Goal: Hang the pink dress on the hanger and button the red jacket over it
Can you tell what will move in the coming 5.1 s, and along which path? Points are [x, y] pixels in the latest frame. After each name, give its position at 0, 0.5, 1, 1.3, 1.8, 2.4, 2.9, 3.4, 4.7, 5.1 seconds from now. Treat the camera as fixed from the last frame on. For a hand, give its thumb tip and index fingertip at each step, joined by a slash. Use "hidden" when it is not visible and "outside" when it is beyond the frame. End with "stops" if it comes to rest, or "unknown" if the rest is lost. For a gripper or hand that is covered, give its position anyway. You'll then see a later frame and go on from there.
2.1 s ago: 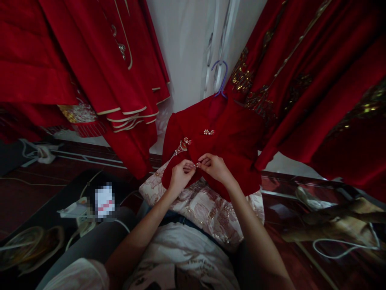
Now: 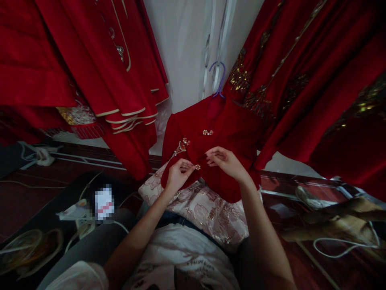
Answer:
left hand: [195, 167]/[191, 166] [186, 144]/[189, 143] [186, 147]/[190, 145] [186, 146]/[189, 145] [186, 147]/[188, 147] [210, 135]/[211, 132] [213, 137]/[210, 134] [214, 133]/[215, 132] [214, 135]/[213, 135] [200, 136]/[199, 131]
right hand: [208, 156]/[207, 155] [211, 155]/[210, 154] [215, 154]/[214, 153] [215, 154]/[214, 153] [215, 154]/[214, 154] [217, 154]/[215, 154] [222, 154]/[220, 153] [222, 153]/[221, 153] [225, 147]/[224, 145] [204, 122]/[212, 121]

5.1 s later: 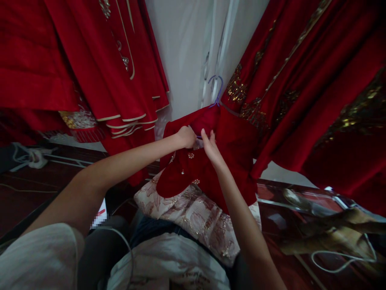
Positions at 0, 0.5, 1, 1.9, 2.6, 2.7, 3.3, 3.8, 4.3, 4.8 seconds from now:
red jacket with flower clasps: [209, 157] [213, 134] [215, 134] [176, 155] stops
pink brocade dress: [198, 216] [198, 216] [209, 192] [208, 193] [210, 197] [210, 197] [211, 195] [210, 195] [206, 193] [205, 191]
left hand: [199, 142]/[197, 138] [186, 134]/[184, 130] [181, 128]/[182, 131] [187, 148]/[186, 150] [209, 160]/[208, 160] [207, 159]/[206, 159] [217, 161]/[215, 162] [210, 157]/[207, 160] [163, 136]/[165, 141] [187, 119]/[181, 128]
right hand: [203, 130]/[210, 129] [248, 123]/[254, 127] [260, 123]/[257, 131] [250, 156]/[249, 155] [283, 151]/[281, 151] [284, 152]/[284, 152] [262, 126]/[261, 127] [252, 127]/[252, 135] [257, 124]/[257, 132] [254, 126]/[255, 134]

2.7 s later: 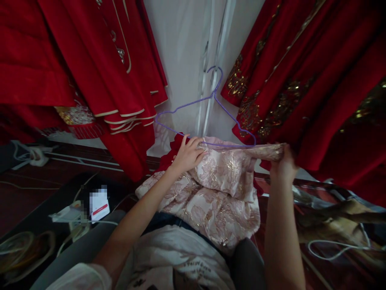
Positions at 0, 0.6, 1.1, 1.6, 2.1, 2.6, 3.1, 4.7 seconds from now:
red jacket with flower clasps: [175, 150] [175, 150] [175, 150] [175, 150] [175, 150] [172, 156] [164, 150] [188, 136]
pink brocade dress: [210, 191] [211, 189] [210, 188] [206, 187] [204, 185] [206, 184] hidden [205, 184]
left hand: [207, 154]/[206, 154] [217, 155]/[215, 156] [210, 152]/[207, 155] [162, 131]/[164, 136] [186, 113]/[180, 122] [174, 159]/[175, 154] [171, 126]/[172, 128] [200, 112]/[195, 106]
right hand: [284, 145]/[285, 145] [262, 118]/[261, 120] [252, 120]/[252, 128] [257, 117]/[257, 125] [255, 119]/[255, 127] [254, 119]/[255, 128] unknown

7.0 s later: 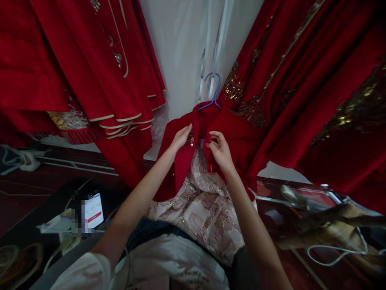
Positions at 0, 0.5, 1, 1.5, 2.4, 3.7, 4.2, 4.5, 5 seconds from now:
left hand: [193, 124]/[197, 128] [208, 149]/[203, 144] [206, 145]/[206, 144] [210, 144]/[207, 146] [211, 146]/[211, 145] [188, 151]/[201, 151] [200, 162]/[203, 160] [185, 155]/[179, 149] [184, 154]/[181, 150]
right hand: [208, 145]/[211, 135] [207, 148]/[212, 139] [213, 143]/[212, 135] [213, 142]/[209, 134] [212, 147]/[213, 132] [214, 190]/[203, 171] [202, 164]/[208, 156] [205, 163]/[211, 154] [192, 155]/[195, 150]

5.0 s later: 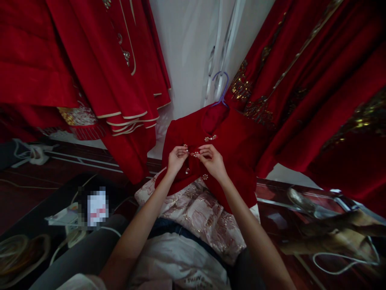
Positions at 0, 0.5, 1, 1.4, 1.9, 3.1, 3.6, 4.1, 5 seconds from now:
left hand: [189, 154]/[186, 150] [190, 151]/[188, 148] [188, 151]/[188, 148] [188, 176]/[186, 171] [192, 169]/[192, 167] [189, 152]/[189, 147] [191, 150]/[189, 148] [192, 175]/[191, 169] [188, 170]/[187, 169]
right hand: [197, 155]/[200, 150] [193, 149]/[193, 145] [193, 148]/[192, 144] [213, 170]/[211, 170] [205, 176]/[204, 170] [220, 171]/[219, 167] [220, 171]/[220, 167] [205, 182]/[205, 172] [193, 175]/[191, 168]

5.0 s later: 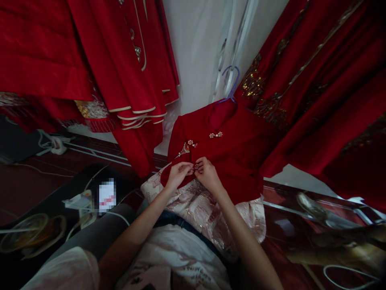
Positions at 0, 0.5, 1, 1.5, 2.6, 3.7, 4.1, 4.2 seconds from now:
left hand: [192, 165]/[192, 165] [192, 163]/[193, 166] [196, 169]/[196, 166] [192, 165]/[190, 162] [197, 170]/[196, 168] [197, 145]/[196, 146] [218, 136]/[218, 132] [219, 136]/[219, 133]
right hand: [197, 170]/[196, 163] [199, 168]/[199, 164] [199, 166]/[198, 163] [204, 162]/[202, 160] [203, 170]/[201, 166] [222, 165]/[220, 162] [226, 165]/[223, 161] [226, 165]/[223, 162]

